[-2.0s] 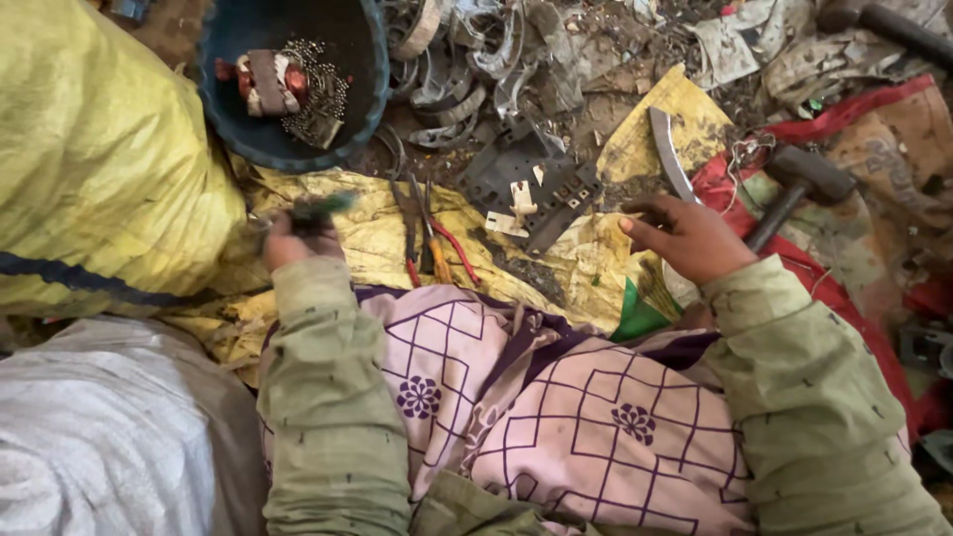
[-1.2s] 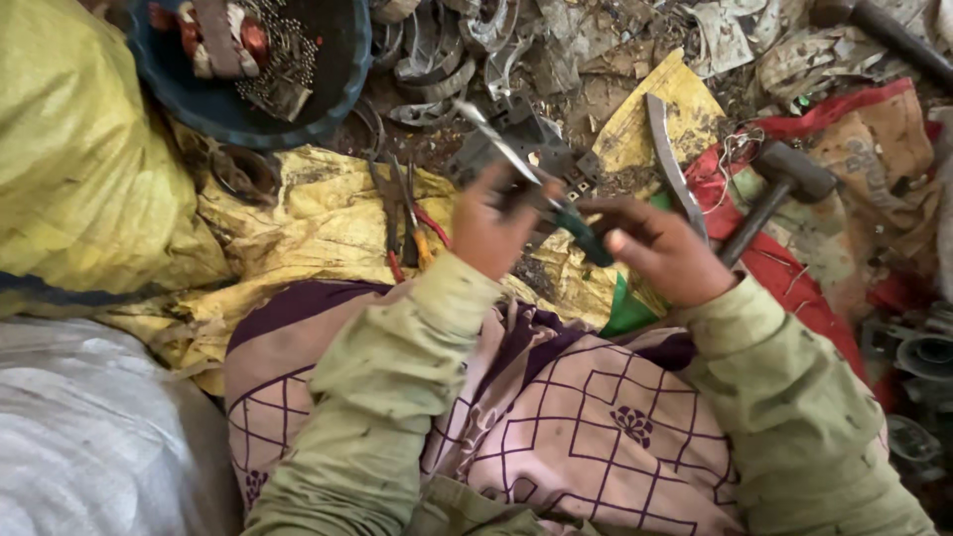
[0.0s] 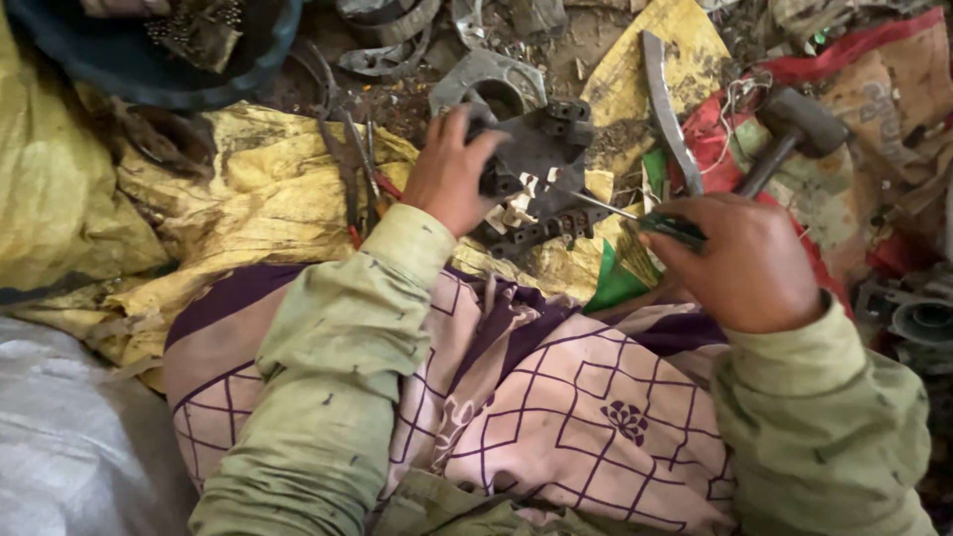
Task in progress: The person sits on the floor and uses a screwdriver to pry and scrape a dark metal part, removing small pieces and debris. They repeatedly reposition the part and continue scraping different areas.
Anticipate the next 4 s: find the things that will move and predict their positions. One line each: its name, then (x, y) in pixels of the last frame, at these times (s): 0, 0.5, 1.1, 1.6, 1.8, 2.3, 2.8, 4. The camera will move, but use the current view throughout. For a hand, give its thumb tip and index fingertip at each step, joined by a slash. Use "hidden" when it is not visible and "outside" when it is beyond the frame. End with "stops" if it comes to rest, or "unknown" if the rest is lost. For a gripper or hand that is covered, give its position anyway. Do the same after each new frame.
green-handled screwdriver: (631, 217) (624, 210) (616, 211) (610, 223) (610, 229) (594, 252) (605, 229) (669, 254)
left hand: (501, 194)/(505, 135) (497, 202)/(507, 138) (505, 199)/(502, 134) (493, 201)/(505, 135) (483, 193)/(509, 153) (495, 203)/(511, 162) (486, 206)/(505, 163) (481, 209)/(508, 154)
right hand: (647, 238)/(662, 212) (640, 234)/(644, 202) (633, 235)/(637, 206) (626, 238)/(637, 227) (607, 245)/(632, 240) (622, 288)/(623, 248) (604, 254)/(636, 250) (668, 265)/(672, 248)

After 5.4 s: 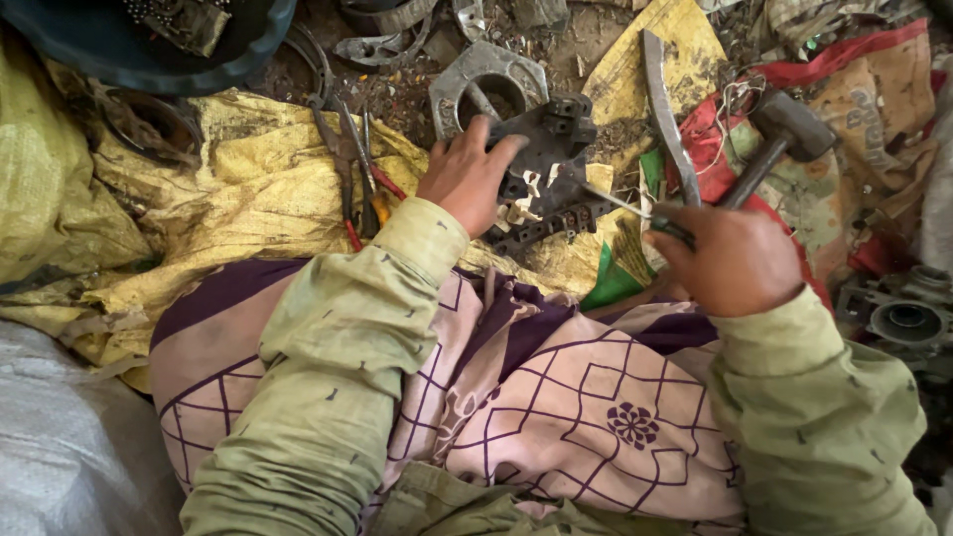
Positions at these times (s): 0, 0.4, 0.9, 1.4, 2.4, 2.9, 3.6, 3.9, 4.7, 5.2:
green-handled screwdriver: (646, 216) (646, 212) (648, 211) (646, 211) (642, 200) (620, 206) (662, 208) (653, 203) (659, 210) (662, 208)
left hand: (495, 200)/(519, 139) (494, 197)/(518, 138) (493, 198)/(520, 138) (497, 203)/(520, 139) (498, 195)/(512, 110) stops
right hand: (649, 238)/(658, 208) (653, 235)/(664, 210) (654, 233)/(666, 204) (650, 232)/(662, 204) (646, 209)/(637, 197) (603, 213)/(624, 156) (700, 207)/(714, 180) (666, 226)/(694, 206) (692, 206)/(711, 205) (683, 202)/(693, 198)

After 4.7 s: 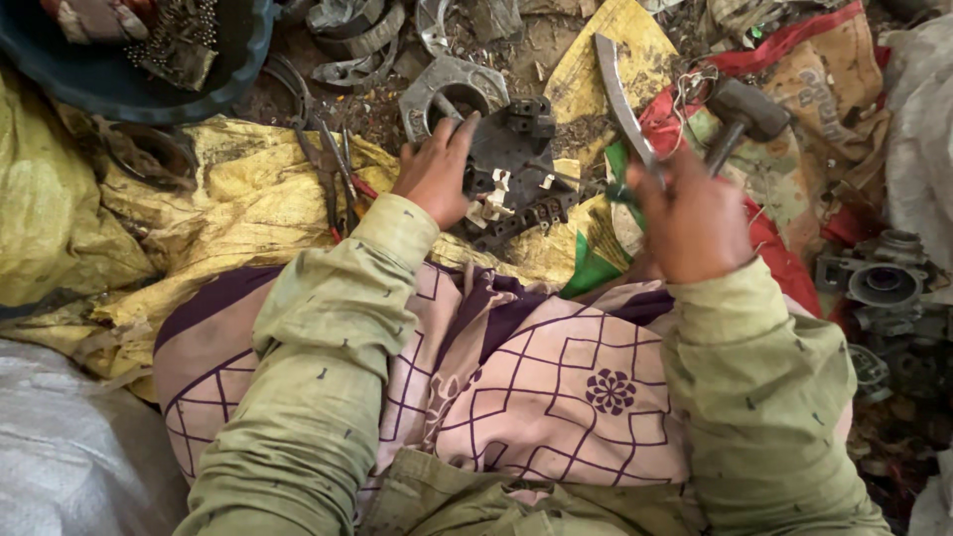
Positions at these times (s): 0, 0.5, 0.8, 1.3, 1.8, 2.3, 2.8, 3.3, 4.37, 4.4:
green-handled screwdriver: (610, 189) (609, 185) (607, 174) (714, 115) (619, 197) (589, 201) (585, 201) (585, 205) (576, 209) (576, 207)
right hand: (638, 181)/(657, 180) (626, 177)/(635, 173) (618, 174)/(639, 149) (742, 151)/(762, 118) (640, 221)/(650, 187) (610, 225)/(619, 193) (608, 224)/(615, 197) (607, 226)/(618, 194) (573, 225)/(591, 220) (573, 223)/(592, 220)

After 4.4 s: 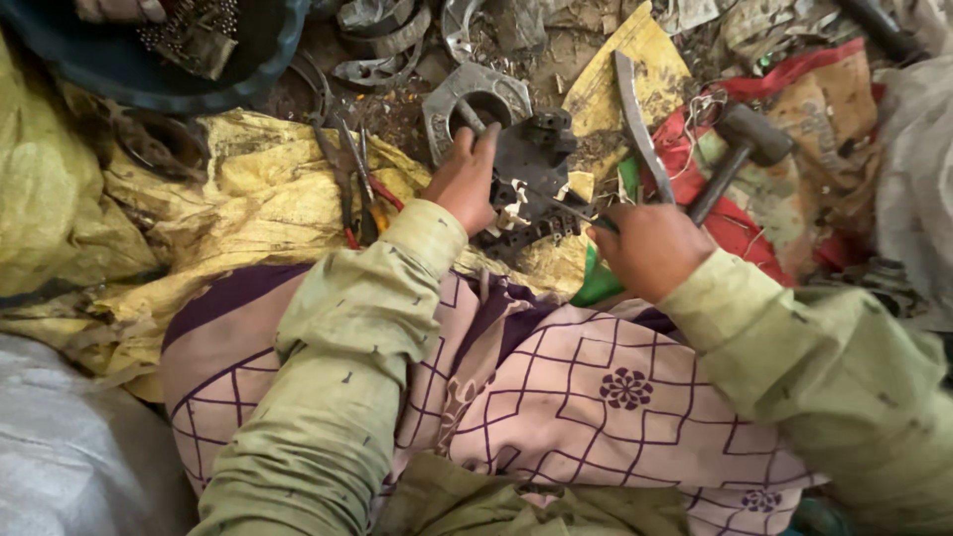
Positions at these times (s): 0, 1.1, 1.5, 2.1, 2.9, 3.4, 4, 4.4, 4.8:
green-handled screwdriver: (594, 219) (587, 222) (591, 227) (586, 212) (605, 222) (595, 229) (615, 228) (636, 226) (635, 221)
left hand: (484, 205)/(494, 122) (491, 212)/(492, 127) (486, 207)/(490, 126) (485, 207)/(491, 124) (460, 199)/(487, 128) (495, 226)/(517, 185) (502, 207)/(522, 156) (503, 191)/(522, 131) (509, 189)/(528, 128)
right hand: (591, 235)/(607, 232) (577, 239)/(596, 232) (590, 230)/(574, 233) (608, 250)/(588, 212) (607, 241)/(604, 207) (584, 257)/(587, 213) (644, 257)/(633, 217) (667, 252)/(662, 219) (663, 249)/(652, 222)

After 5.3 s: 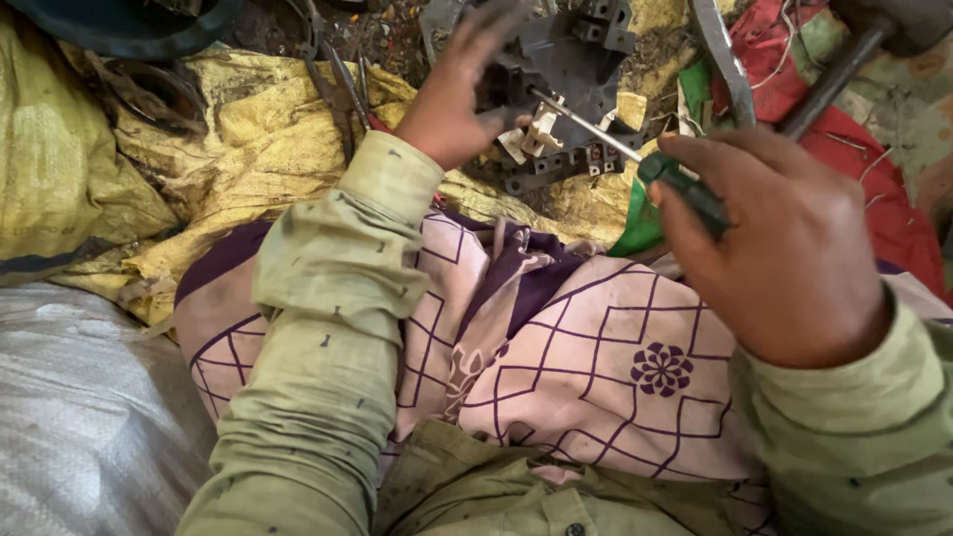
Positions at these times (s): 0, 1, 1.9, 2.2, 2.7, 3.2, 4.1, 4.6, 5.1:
green-handled screwdriver: (637, 158) (590, 181) (575, 162) (565, 172) (580, 173) (570, 176) (625, 151) (617, 141) (633, 141)
dark housing part with white clips: (563, 89) (393, 93) (395, 105) (395, 103) (413, 105) (441, 117) (446, 125) (387, 107) (372, 102)
small black fragment: hidden hidden hidden hidden hidden hidden (507, 119) (537, 152) (567, 185)
left hand: (525, 121)/(522, 11) (391, 76)/outside (388, 15)/(394, 3) (389, 9)/(390, 8) (422, 25)/(416, 15) (472, 48)/(458, 28) (478, 63)/(463, 40) (363, 34)/(377, 6) (331, 38)/(345, 9)
right hand: (667, 190)/(676, 145) (619, 210)/(600, 170) (587, 197)/(587, 134) (602, 152)/(596, 167) (582, 186)/(586, 181) (557, 184)/(575, 197) (590, 154)/(618, 148) (592, 139)/(595, 164) (607, 114)/(591, 136)

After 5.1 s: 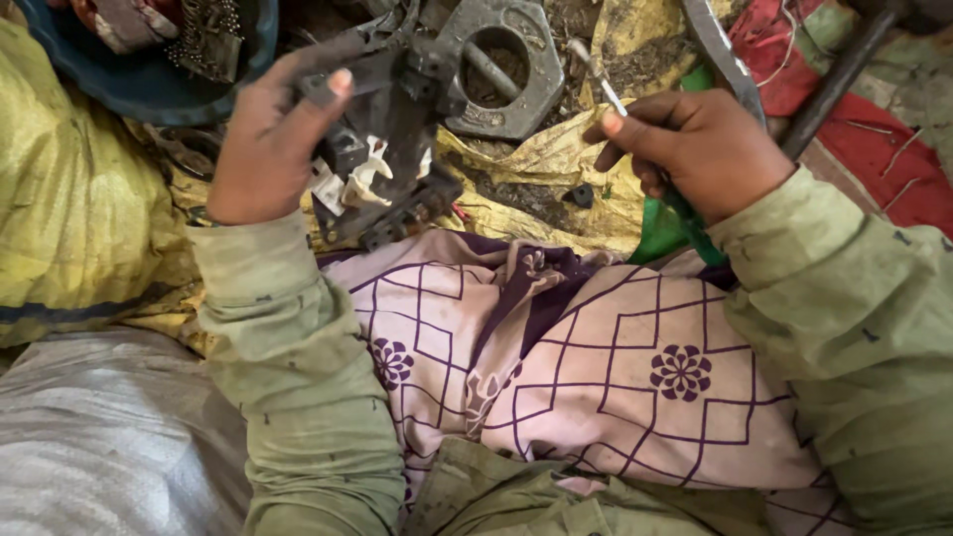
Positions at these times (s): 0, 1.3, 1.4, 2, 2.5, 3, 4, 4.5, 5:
green-handled screwdriver: (643, 146) (632, 135) (635, 119) (660, 103) (642, 106) (649, 114) (654, 126) (658, 127) (669, 124)
dark housing part with white clips: (384, 137) (447, 101) (453, 101) (492, 108) (551, 134) (557, 130) (479, 118) (526, 144) (522, 139)
left hand: (341, 84)/(354, 56) (345, 45)/(381, 9) (369, 52)/(400, 17) (449, 101)/(457, 44) (547, 148)/(547, 82) (554, 144)/(555, 82) (409, 35)/(430, 48) (366, 32)/(448, 48) (488, 75)/(481, 66)
right hand: (613, 123)/(600, 145) (601, 113)/(593, 146) (615, 101)/(598, 128) (640, 74)/(620, 86) (570, 146)/(624, 58) (584, 136)/(626, 65) (630, 109)/(614, 89) (636, 108)/(616, 93) (644, 105)/(625, 89)

